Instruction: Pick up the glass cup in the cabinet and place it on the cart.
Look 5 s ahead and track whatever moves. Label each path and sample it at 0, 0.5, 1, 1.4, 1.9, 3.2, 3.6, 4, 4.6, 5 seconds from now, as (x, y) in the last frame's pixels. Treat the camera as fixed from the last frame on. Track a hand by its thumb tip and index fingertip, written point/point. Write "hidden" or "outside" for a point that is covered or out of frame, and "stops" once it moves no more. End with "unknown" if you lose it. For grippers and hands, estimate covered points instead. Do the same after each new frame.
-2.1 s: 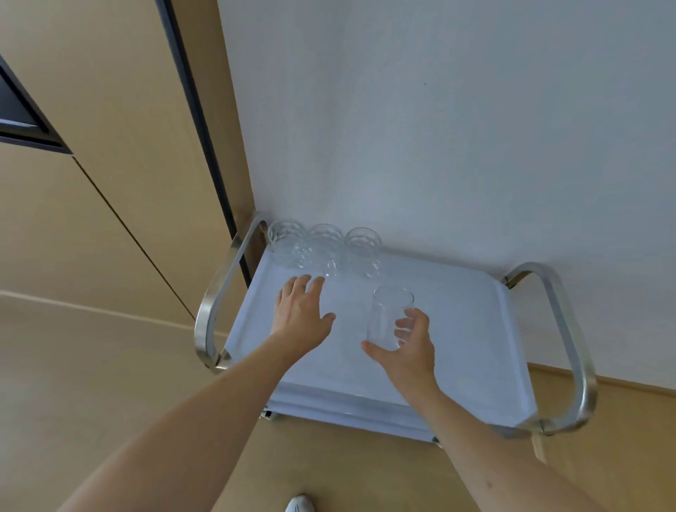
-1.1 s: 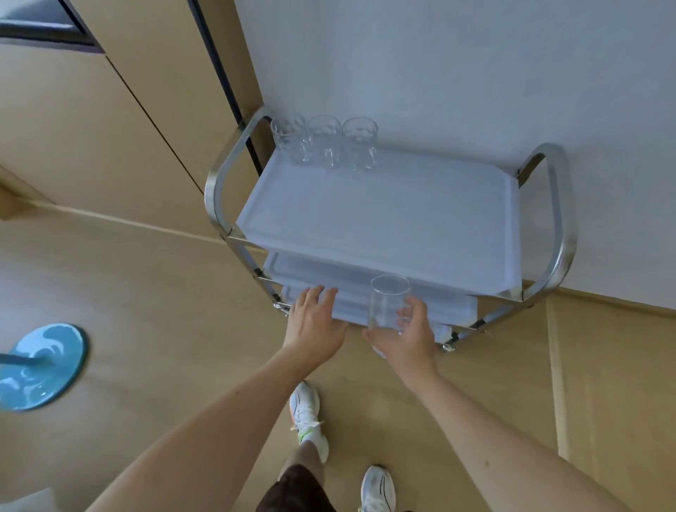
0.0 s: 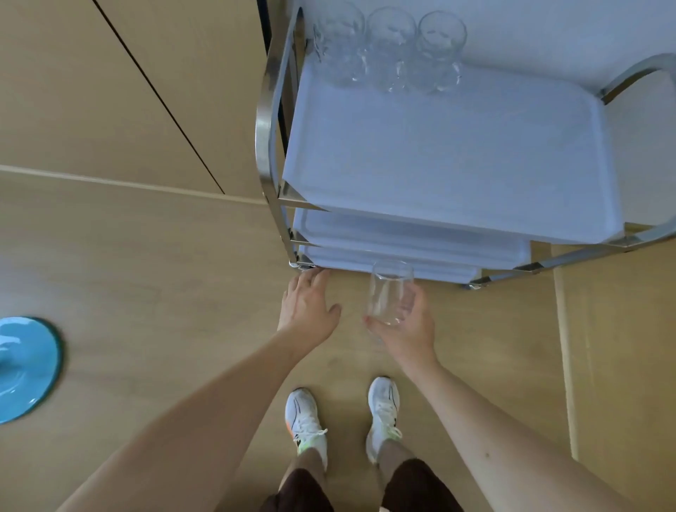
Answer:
clear glass tumbler: (390, 295) (365, 268) (363, 234) (360, 225) (346, 202) (327, 130) (327, 131) (327, 150) hidden hidden
left hand: (337, 304)/(325, 270) (337, 278)/(322, 254) (335, 238)/(326, 220) (328, 222)/(319, 207) (324, 210)/(317, 201) (324, 202)/(318, 204) (324, 202)/(319, 202) (325, 204)/(320, 200) (327, 239)/(328, 229) (343, 260)/(342, 240)
right hand: (360, 316)/(398, 288) (344, 286)/(374, 257) (343, 243)/(370, 220) (340, 231)/(370, 209) (329, 212)/(355, 187) (313, 139)/(337, 117) (316, 147)/(347, 126) (331, 187)/(348, 165) (348, 239)/(359, 221) (371, 263)/(385, 240)

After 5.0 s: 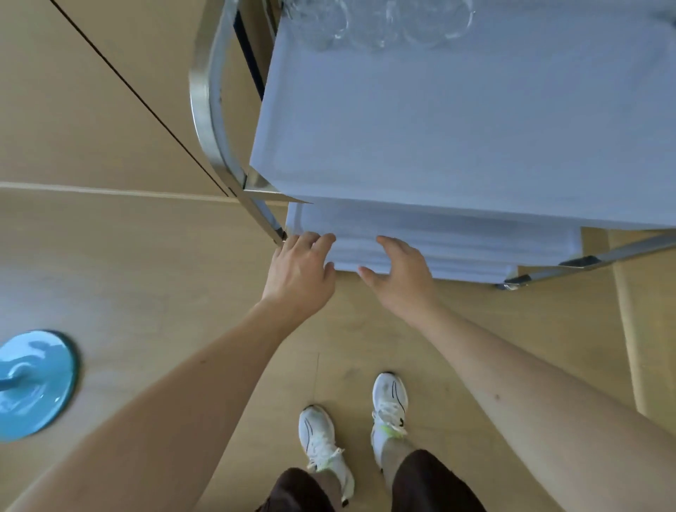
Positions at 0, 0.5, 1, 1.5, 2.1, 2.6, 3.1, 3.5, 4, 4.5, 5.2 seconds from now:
left hand: (326, 263)/(326, 238) (403, 175)/(393, 121) outside unknown
right hand: (362, 265)/(381, 236) (435, 222)/(468, 172) outside unknown

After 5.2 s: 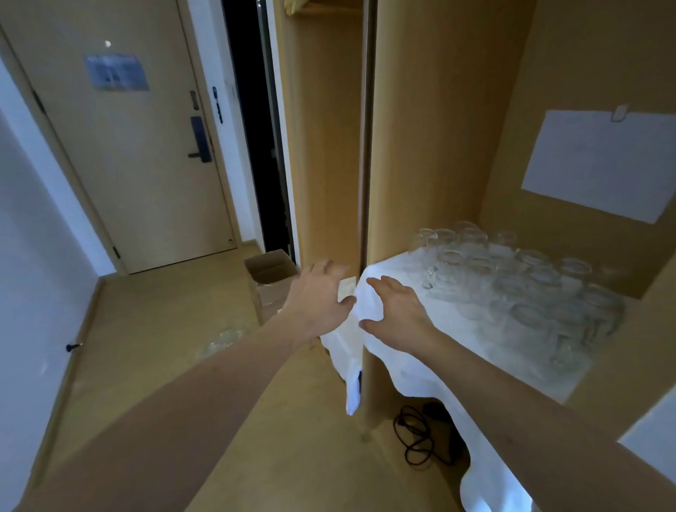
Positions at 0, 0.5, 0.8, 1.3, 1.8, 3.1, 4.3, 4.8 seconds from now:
patterned glass mug with handle: (468, 233) (468, 233) (468, 233) (468, 233) (468, 233) hidden (475, 217) (491, 171)
clear glass tumbler: (573, 276) (573, 276) (573, 276) (573, 276) (573, 276) (567, 240) (528, 215) (546, 182)
left hand: (352, 296)/(345, 265) (379, 253)/(381, 233) (398, 245)/(404, 226) (448, 243)/(462, 221) (511, 236)/(523, 218) (492, 226)/(505, 214) (469, 223)/(487, 208) (495, 170)/(495, 151)
right hand: (360, 319)/(371, 277) (385, 275)/(403, 245) (401, 272)/(425, 246) (453, 265)/(486, 243) (528, 252)/(565, 240) (560, 244)/(580, 234) (520, 211)/(550, 208) (537, 180)/(592, 184)

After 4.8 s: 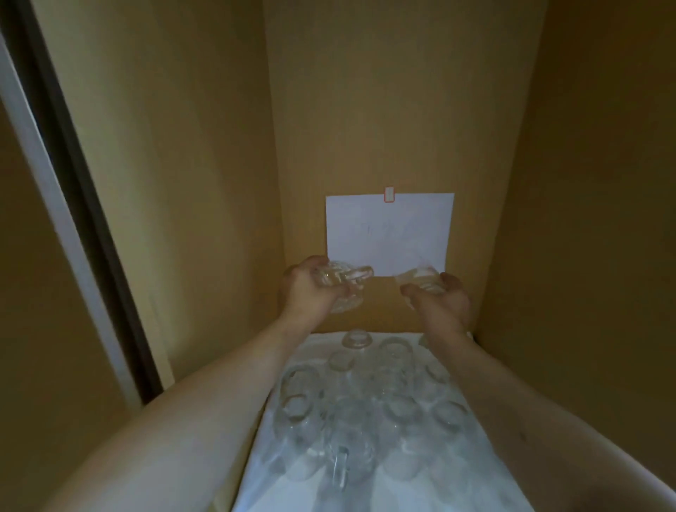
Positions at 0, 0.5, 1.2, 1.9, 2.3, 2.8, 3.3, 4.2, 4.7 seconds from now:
patterned glass mug with handle: (342, 286) (380, 306) (549, 427) hidden hidden hidden hidden hidden hidden
clear glass tumbler: (420, 286) (483, 305) outside hidden hidden hidden hidden hidden hidden
left hand: (355, 287)/(331, 260) (379, 297)/(353, 287) (544, 434)/(523, 374) unknown
right hand: (401, 284)/(438, 271) (464, 335)/(511, 319) outside unknown

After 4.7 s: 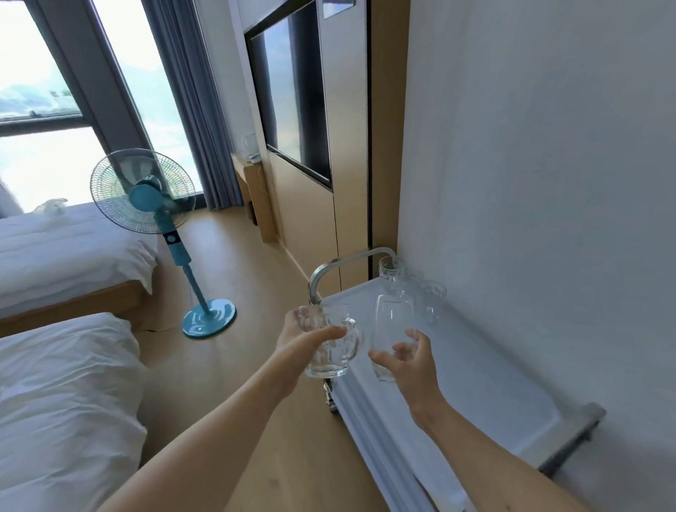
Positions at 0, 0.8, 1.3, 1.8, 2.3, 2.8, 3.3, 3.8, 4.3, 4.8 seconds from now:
patterned glass mug with handle: (327, 341) (363, 316) (398, 334) (444, 337) (456, 329) stops
clear glass tumbler: (393, 336) (407, 338) (434, 367) (475, 370) (485, 358) (481, 357) (479, 354) (471, 335) (419, 326) (386, 332)
left hand: (349, 333)/(322, 316) (367, 317)/(359, 286) (399, 335)/(401, 303) (434, 340)/(454, 310) (445, 332)/(466, 307) (440, 328)/(461, 302) (445, 327)/(461, 296) (445, 314)/(458, 287) (403, 309)/(417, 287) (375, 310)/(388, 292)
right hand: (370, 352)/(402, 330) (379, 339)/(421, 336) (404, 361)/(447, 366) (447, 365)/(488, 373) (459, 352)/(495, 362) (453, 355)/(487, 360) (451, 353)/(486, 359) (445, 334)/(481, 336) (394, 322)/(430, 327) (360, 331)/(395, 335)

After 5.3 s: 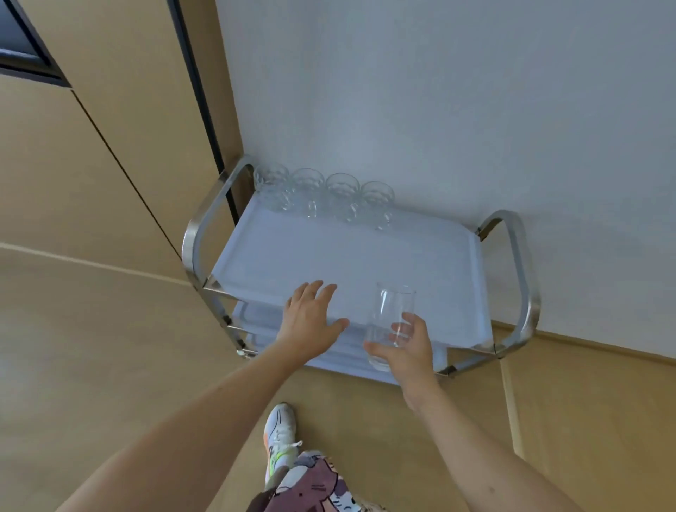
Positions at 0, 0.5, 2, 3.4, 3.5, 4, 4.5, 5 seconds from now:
clear glass tumbler: (391, 325) (400, 413) (329, 358) (288, 283) (288, 280) (287, 275) (289, 285) (289, 285)
left hand: (345, 316)/(331, 282) (338, 387)/(321, 346) (318, 320)/(312, 302) (295, 300)/(289, 293) (295, 300)/(289, 293) (295, 300)/(289, 295) (295, 300)/(290, 294) (290, 303)/(285, 300)
right hand: (363, 343)/(397, 312) (362, 420)/(393, 379) (325, 327)/(348, 309) (290, 257)/(309, 240) (289, 254)/(309, 237) (287, 249)/(308, 231) (293, 264)/(314, 244) (298, 301)/(311, 282)

